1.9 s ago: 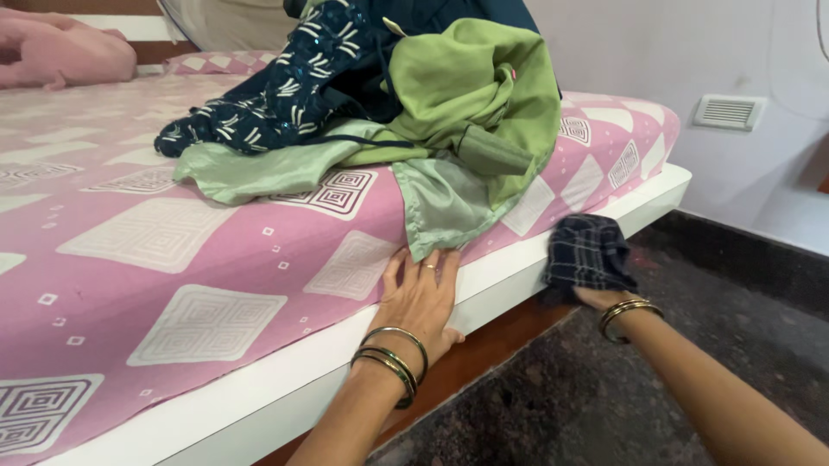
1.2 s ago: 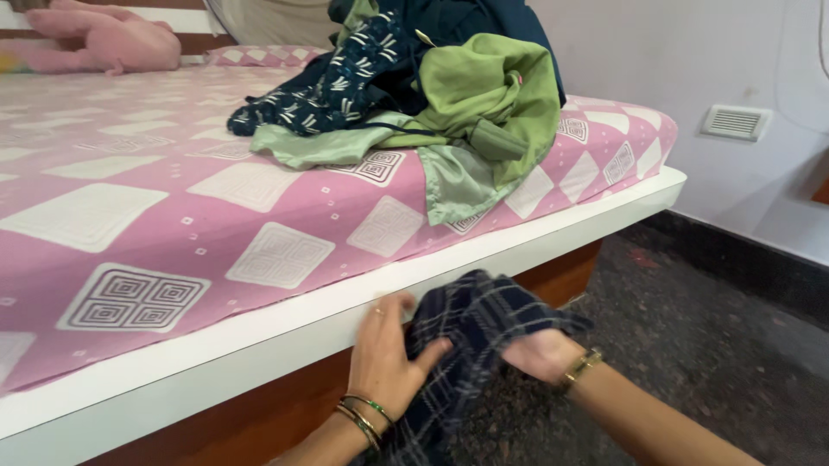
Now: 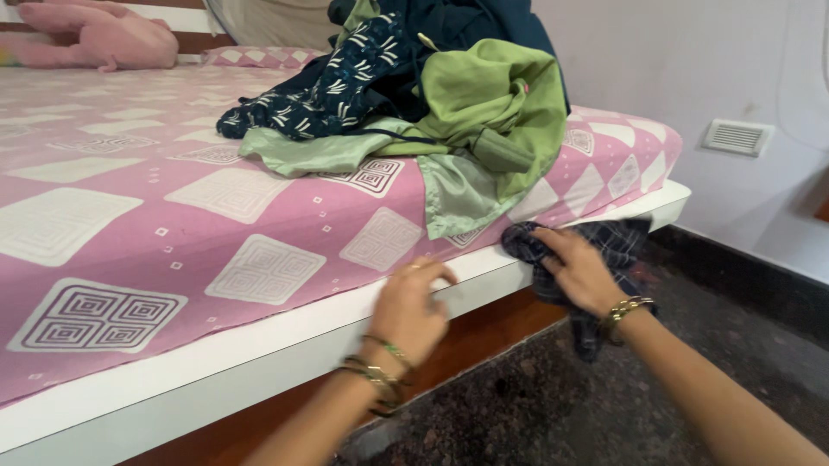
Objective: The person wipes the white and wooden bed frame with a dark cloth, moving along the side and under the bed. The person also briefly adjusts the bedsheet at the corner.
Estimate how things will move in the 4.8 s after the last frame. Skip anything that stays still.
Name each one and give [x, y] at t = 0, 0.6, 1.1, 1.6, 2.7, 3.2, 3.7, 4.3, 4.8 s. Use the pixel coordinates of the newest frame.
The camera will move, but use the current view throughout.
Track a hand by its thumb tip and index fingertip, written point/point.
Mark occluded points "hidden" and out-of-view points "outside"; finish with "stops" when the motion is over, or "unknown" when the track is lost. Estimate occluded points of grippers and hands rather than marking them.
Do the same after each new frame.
dark plaid cleaning cloth: [593, 263] [418, 325] [209, 401] outside [571, 300] [641, 250] [557, 265] [445, 330] [218, 384]
left hand: [440, 302]/[453, 282] [138, 333]/[189, 303] outside outside [501, 321]/[534, 279] [530, 270]/[549, 230] [529, 262]/[551, 217] outside/[253, 454] outside
right hand: [557, 256]/[551, 225] [378, 322]/[366, 282] [170, 431]/[116, 359] outside [603, 279]/[625, 276] [663, 211]/[672, 200] [546, 253]/[582, 239] [445, 329]/[460, 292] [237, 409]/[177, 438]

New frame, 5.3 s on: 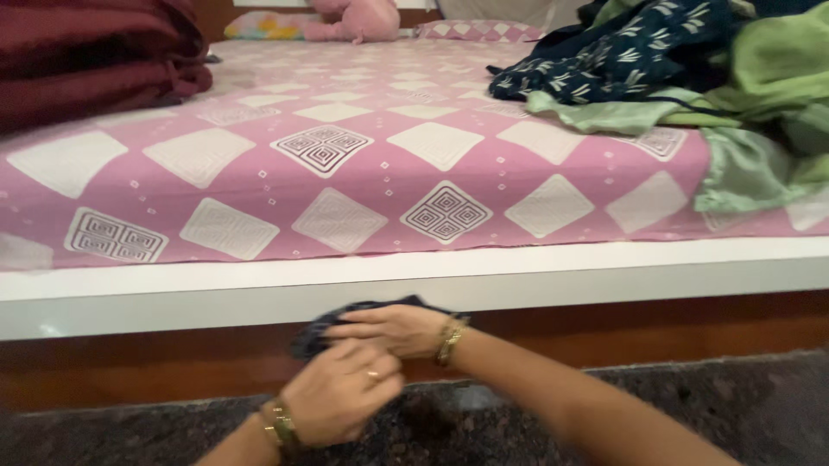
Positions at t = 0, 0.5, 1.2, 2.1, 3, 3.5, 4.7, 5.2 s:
dark plaid cleaning cloth: [352, 322] [795, 306] outside outside [725, 333] [675, 348] outside hidden
left hand: [370, 401]/[392, 383] [511, 437]/[536, 418] [773, 377]/[789, 350] [764, 343]/[797, 317] [658, 367]/[653, 359] [595, 385]/[580, 378] outside outside
right hand: [373, 359]/[330, 352] outside/[812, 341] outside outside [737, 328]/[714, 313] [690, 346]/[671, 338] outside outside

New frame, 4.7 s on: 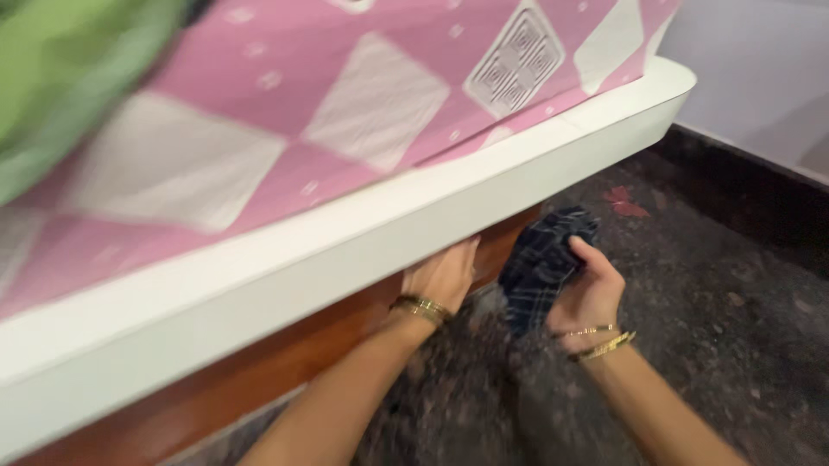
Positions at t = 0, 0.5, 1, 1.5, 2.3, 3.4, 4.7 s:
dark plaid cleaning cloth: [543, 263] hidden hidden hidden hidden [456, 259] [462, 236]
left hand: [471, 243]/[475, 225] [453, 235]/[460, 204] [425, 250]/[433, 210] [406, 341]/[453, 318] [268, 396]/[299, 360] [340, 319]/[345, 292] [289, 280]/[300, 276]
right hand: [570, 241]/[549, 233] [485, 218]/[486, 217] [523, 239]/[518, 237] [375, 311]/[373, 301] [266, 282]/[276, 288] [478, 254]/[464, 243] [483, 193]/[510, 186]

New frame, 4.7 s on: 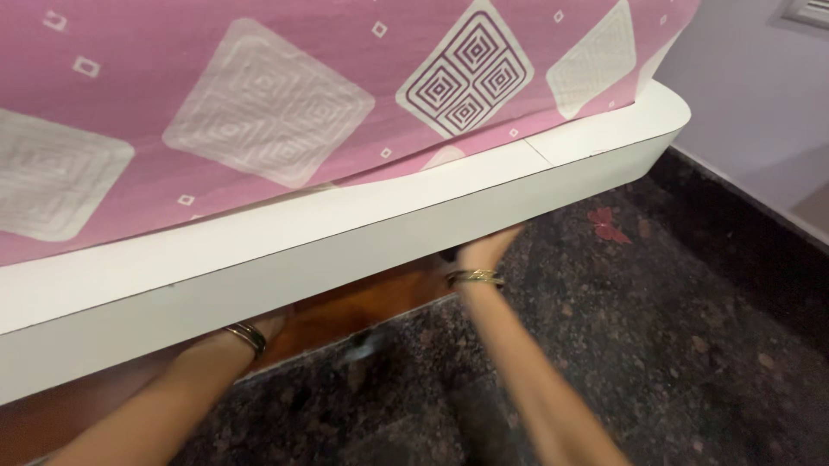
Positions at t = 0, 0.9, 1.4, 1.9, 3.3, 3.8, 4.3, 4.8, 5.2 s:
dark plaid cleaning cloth: [453, 254] [504, 270] [418, 353] [459, 311] [373, 325] [197, 383] [437, 310] [291, 309] outside
left hand: [265, 266]/[279, 263] [323, 349]/[365, 309] [237, 393]/[281, 351] [277, 367]/[322, 328] [110, 432]/[165, 389] [132, 457]/[182, 419] [133, 397]/[136, 367] [76, 461]/[116, 423] outside
right hand: [485, 210]/[519, 207] [576, 216]/[525, 208] [475, 323]/[425, 331] [474, 299]/[481, 282] [405, 332]/[353, 340] [242, 340]/[216, 340] [447, 317]/[431, 290] [323, 273]/[279, 250] outside

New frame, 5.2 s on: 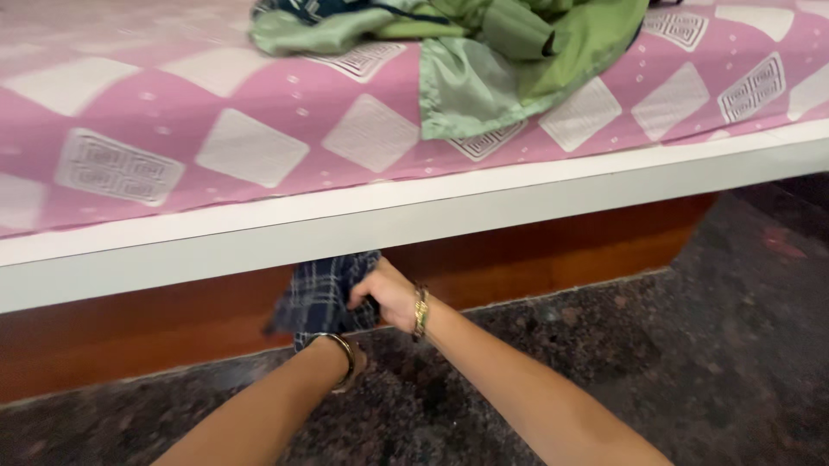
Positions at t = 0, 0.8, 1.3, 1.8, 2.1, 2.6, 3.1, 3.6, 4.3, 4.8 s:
dark plaid cleaning cloth: [326, 295] [492, 261] [444, 276] [494, 280] [446, 305] [546, 302] [408, 300] [457, 286] [493, 264] [476, 308]
left hand: [347, 376]/[361, 364] [340, 360]/[355, 337] [333, 329]/[356, 314] [355, 330]/[373, 319] [372, 379]/[395, 361] [342, 363]/[353, 352] [318, 365]/[325, 347] [303, 347]/[304, 340] [299, 353]/[305, 335] [361, 363]/[374, 348]
right hand: [357, 300]/[351, 274] [496, 250]/[532, 218] [421, 271]/[423, 258] [488, 275]/[491, 267] [448, 309]/[447, 309] [554, 309]/[521, 306] [436, 299]/[418, 293] [385, 263]/[391, 265] [449, 274]/[458, 249] [468, 320]/[440, 316]

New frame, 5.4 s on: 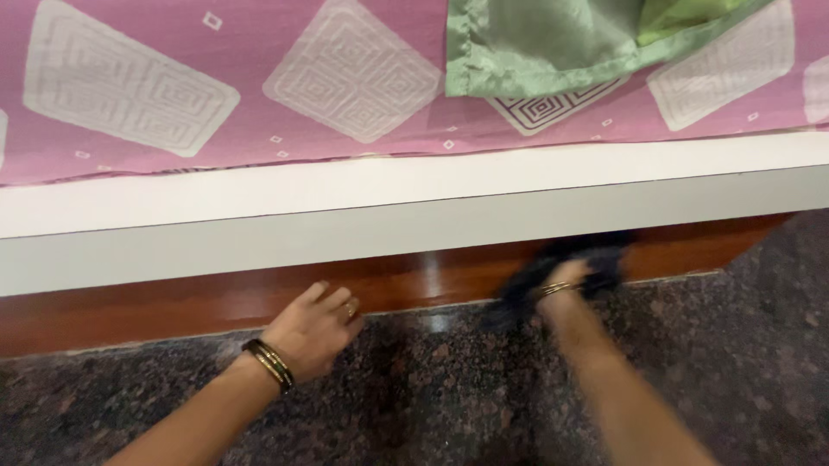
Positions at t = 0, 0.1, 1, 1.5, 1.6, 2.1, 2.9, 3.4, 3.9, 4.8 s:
dark plaid cleaning cloth: [565, 269] [470, 296] [563, 256] [104, 328] [147, 363] outside [314, 319] [418, 302] [475, 274] [454, 287]
left hand: [328, 352]/[350, 320] [317, 360]/[340, 323] [318, 340]/[337, 323] [239, 431]/[274, 398] outside/[238, 422] outside/[136, 443] [223, 334]/[227, 302] [264, 305]/[255, 310] [254, 304]/[254, 320] [202, 343]/[202, 341]
right hand: [506, 280]/[495, 282] [455, 278]/[440, 277] [613, 241]/[582, 228] [172, 335]/[178, 315] [188, 377]/[186, 336] outside/[61, 387] [329, 299]/[382, 273] [369, 265]/[379, 262] [477, 223]/[524, 230] [444, 276]/[486, 273]

